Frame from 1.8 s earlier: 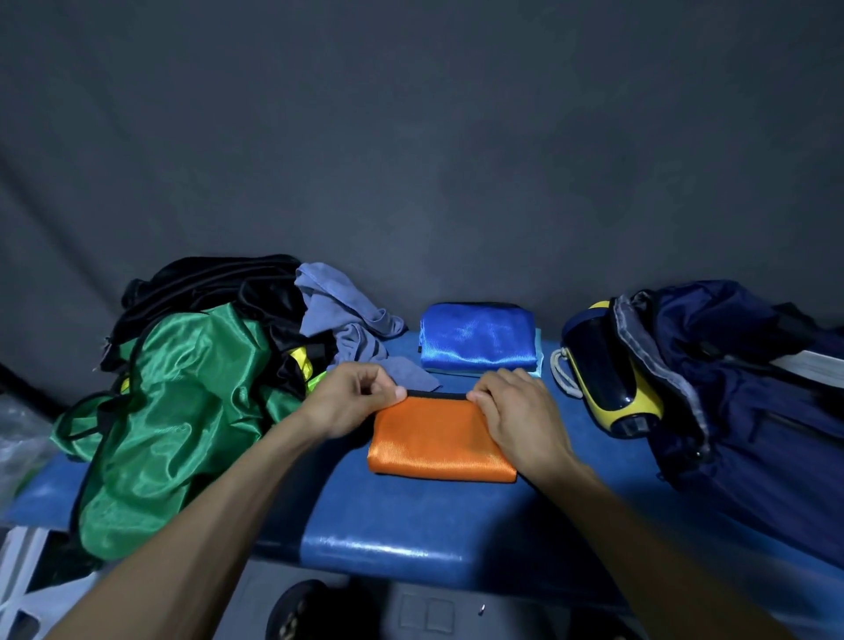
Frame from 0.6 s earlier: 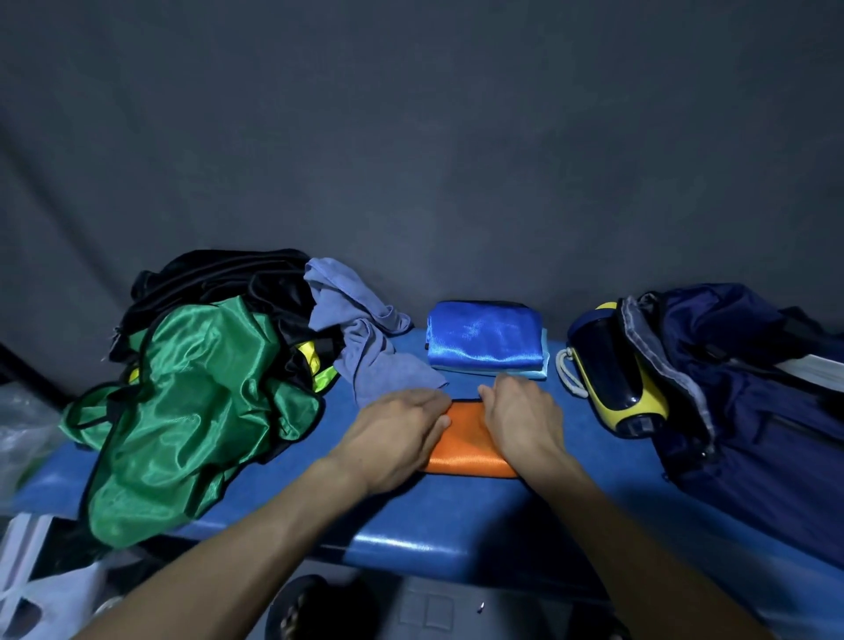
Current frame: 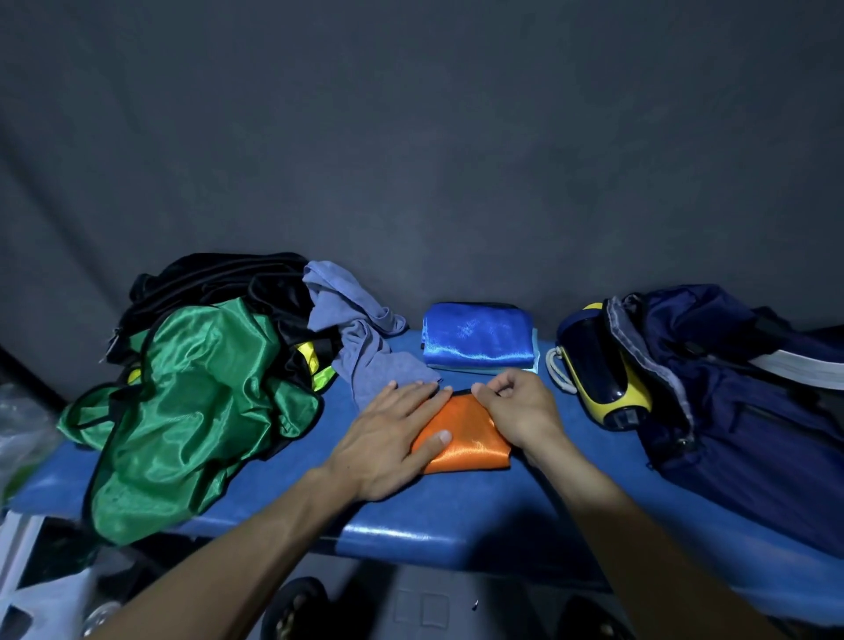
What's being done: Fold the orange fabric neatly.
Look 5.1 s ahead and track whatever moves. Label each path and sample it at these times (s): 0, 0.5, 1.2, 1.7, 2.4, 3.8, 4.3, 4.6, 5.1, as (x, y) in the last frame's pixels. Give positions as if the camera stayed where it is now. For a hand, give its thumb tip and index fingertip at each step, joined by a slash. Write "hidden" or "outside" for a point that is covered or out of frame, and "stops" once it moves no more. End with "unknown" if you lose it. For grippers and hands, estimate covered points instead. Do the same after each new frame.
orange satin fabric: (462, 435) (453, 428) (456, 430) (469, 368) (473, 324) (468, 480) (453, 487) (472, 491) (460, 482)
left hand: (445, 430)/(445, 386) (451, 442)/(446, 385) (433, 399)/(441, 379) (431, 330)/(438, 339) (455, 275)/(433, 284) (432, 444)/(416, 446) (406, 476)/(417, 434) (409, 481)/(413, 435) (392, 454)/(403, 433)
right hand: (473, 380)/(486, 394) (490, 393)/(493, 402) (487, 364)/(488, 388) (519, 312)/(512, 335) (516, 302)/(534, 290) (488, 411)/(493, 412) (435, 432)/(423, 404) (408, 451)/(406, 429) (424, 445)/(410, 422)

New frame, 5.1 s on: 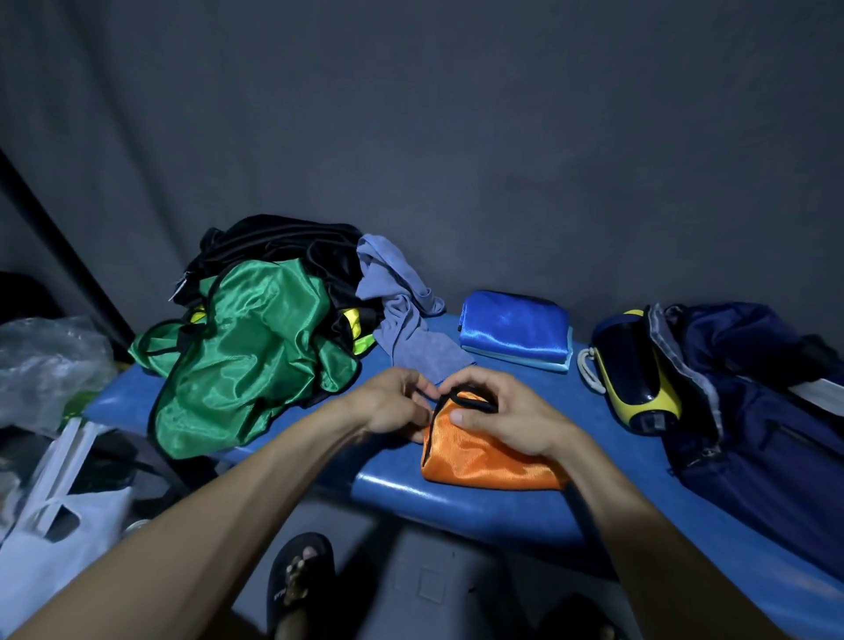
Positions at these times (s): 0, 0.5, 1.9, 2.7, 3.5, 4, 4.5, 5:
orange satin fabric: (483, 455) (479, 454) (457, 441) (538, 352) (538, 269) (542, 274) (552, 282) (551, 273)
left hand: (421, 421)/(433, 403) (419, 425)/(431, 403) (439, 393)/(447, 379) (463, 326)/(472, 326) (490, 279)/(489, 287) (496, 282)/(489, 290) (496, 282)/(492, 299) (504, 276)/(513, 273)
right hand: (454, 415)/(444, 391) (452, 411)/(434, 383) (458, 392)/(443, 380) (552, 334)/(549, 332) (535, 307)/(531, 296) (555, 297)/(564, 285) (569, 299)/(567, 298) (542, 306)/(537, 306)

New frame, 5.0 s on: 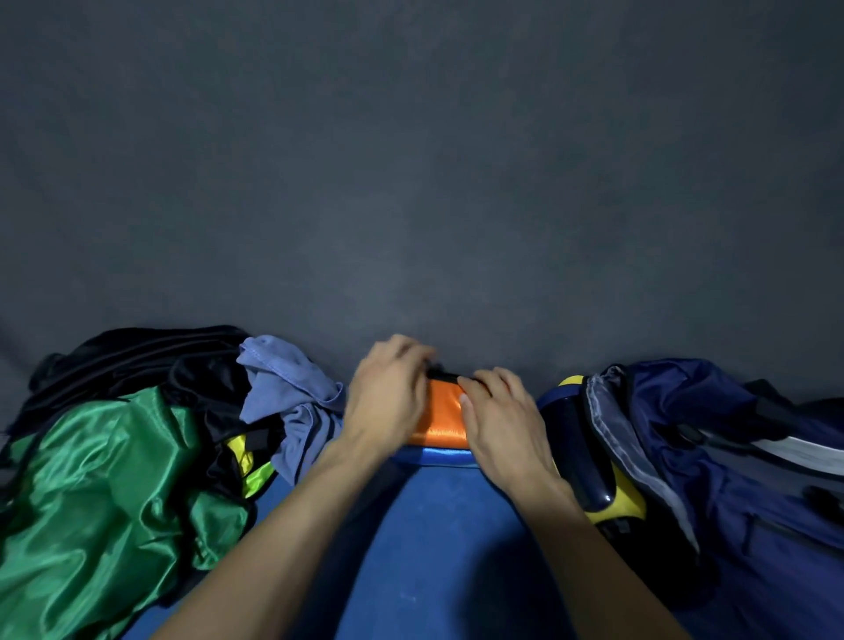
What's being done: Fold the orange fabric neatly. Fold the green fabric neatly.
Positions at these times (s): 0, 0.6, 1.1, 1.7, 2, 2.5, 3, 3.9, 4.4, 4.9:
orange satin fabric: (442, 412) (448, 423) (450, 421) (394, 473) stops
green satin fabric with black trim: (99, 508) (99, 508) (99, 508) (99, 508) (99, 508) (194, 506) (415, 548) (385, 525) (383, 512) (398, 534)
left hand: (418, 366)/(430, 358) (435, 396)/(431, 379) (453, 438)/(443, 386) (417, 472)/(419, 384) (246, 456)/(220, 445) (109, 487)/(112, 500) (274, 622)/(293, 519) (248, 468)/(252, 448) (252, 476)/(280, 486) (310, 480)/(313, 470)
right hand: (468, 394)/(467, 387) (475, 407)/(473, 381) (457, 434)/(470, 378) (439, 466)/(454, 374) (354, 509)/(363, 411) outside/(282, 500) (422, 491)/(386, 500) (540, 426)/(496, 423) (504, 464)/(535, 474) (468, 517)/(436, 495)

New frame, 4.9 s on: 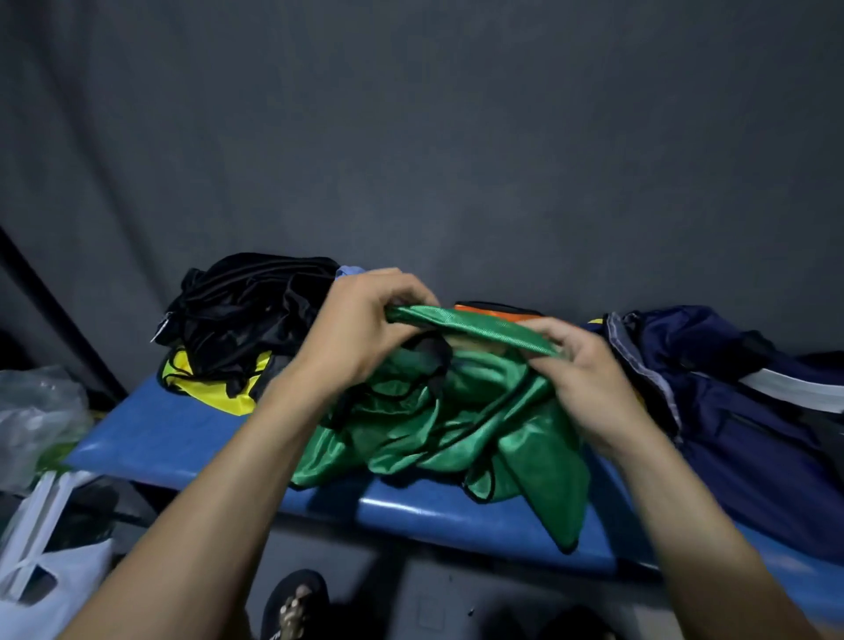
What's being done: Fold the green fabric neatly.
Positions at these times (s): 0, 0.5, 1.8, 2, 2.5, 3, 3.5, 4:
green satin fabric with black trim: (455, 409) (462, 383) (439, 388) (450, 420) (403, 380) (403, 366) (430, 404) (451, 437)
left hand: (427, 321)/(433, 310) (333, 274)/(358, 257) (333, 269)/(330, 248) (430, 361)/(407, 334) (408, 271)/(421, 272) (390, 221)/(405, 229) (301, 328)/(306, 328) (437, 437)/(450, 400)
right hand: (521, 363)/(505, 339) (613, 286)/(572, 307) (579, 307)/(547, 317) (550, 320)/(520, 331) (461, 444)/(452, 383) (431, 402)/(429, 378) (500, 391)/(505, 368) (510, 439)/(485, 413)

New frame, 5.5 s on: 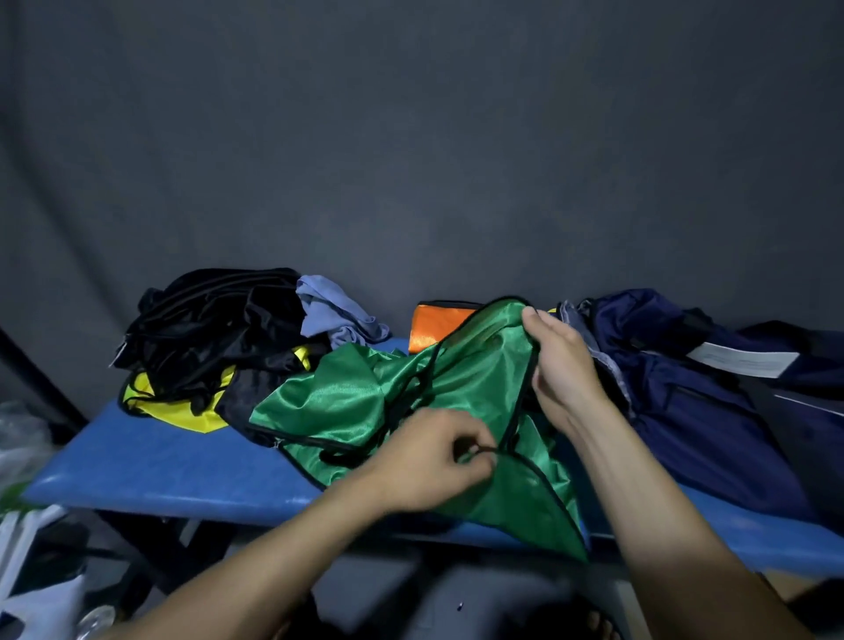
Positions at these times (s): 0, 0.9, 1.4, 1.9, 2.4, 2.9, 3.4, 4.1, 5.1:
green satin fabric with black trim: (442, 396) (382, 418) (179, 319) (120, 407) (243, 434) (252, 553) (151, 621) (267, 577) (254, 495)
left hand: (489, 456)/(483, 462) outside unknown
right hand: (515, 313)/(499, 318) outside outside unknown

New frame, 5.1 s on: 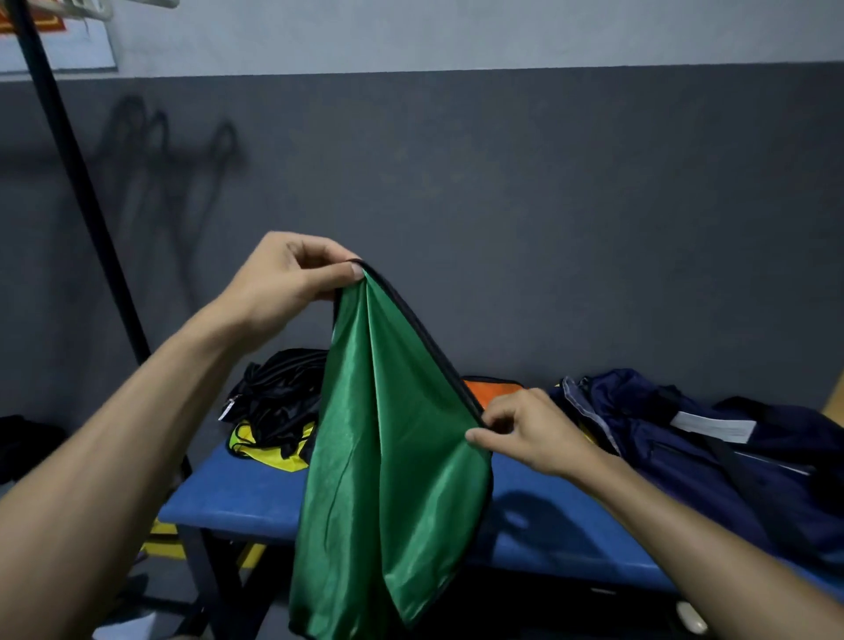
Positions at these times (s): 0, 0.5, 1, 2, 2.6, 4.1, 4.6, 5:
green satin fabric with black trim: (389, 462) (490, 460) (445, 470) (441, 478) (451, 487) (397, 467) (467, 471) (464, 484)
left hand: (358, 272)/(363, 273) (355, 371)/(356, 367) (345, 302)/(349, 302) (337, 323)/(336, 325) (335, 356)/(327, 348) (322, 290)/(317, 284) (311, 348)/(319, 346) (313, 366)/(329, 367)
right hand: (468, 432)/(510, 441) (538, 291)/(535, 294) (538, 363)/(553, 362) (556, 386)/(561, 380) (597, 379)/(583, 380) (557, 398)/(566, 400) (602, 311)/(595, 291) (616, 331)/(605, 324)

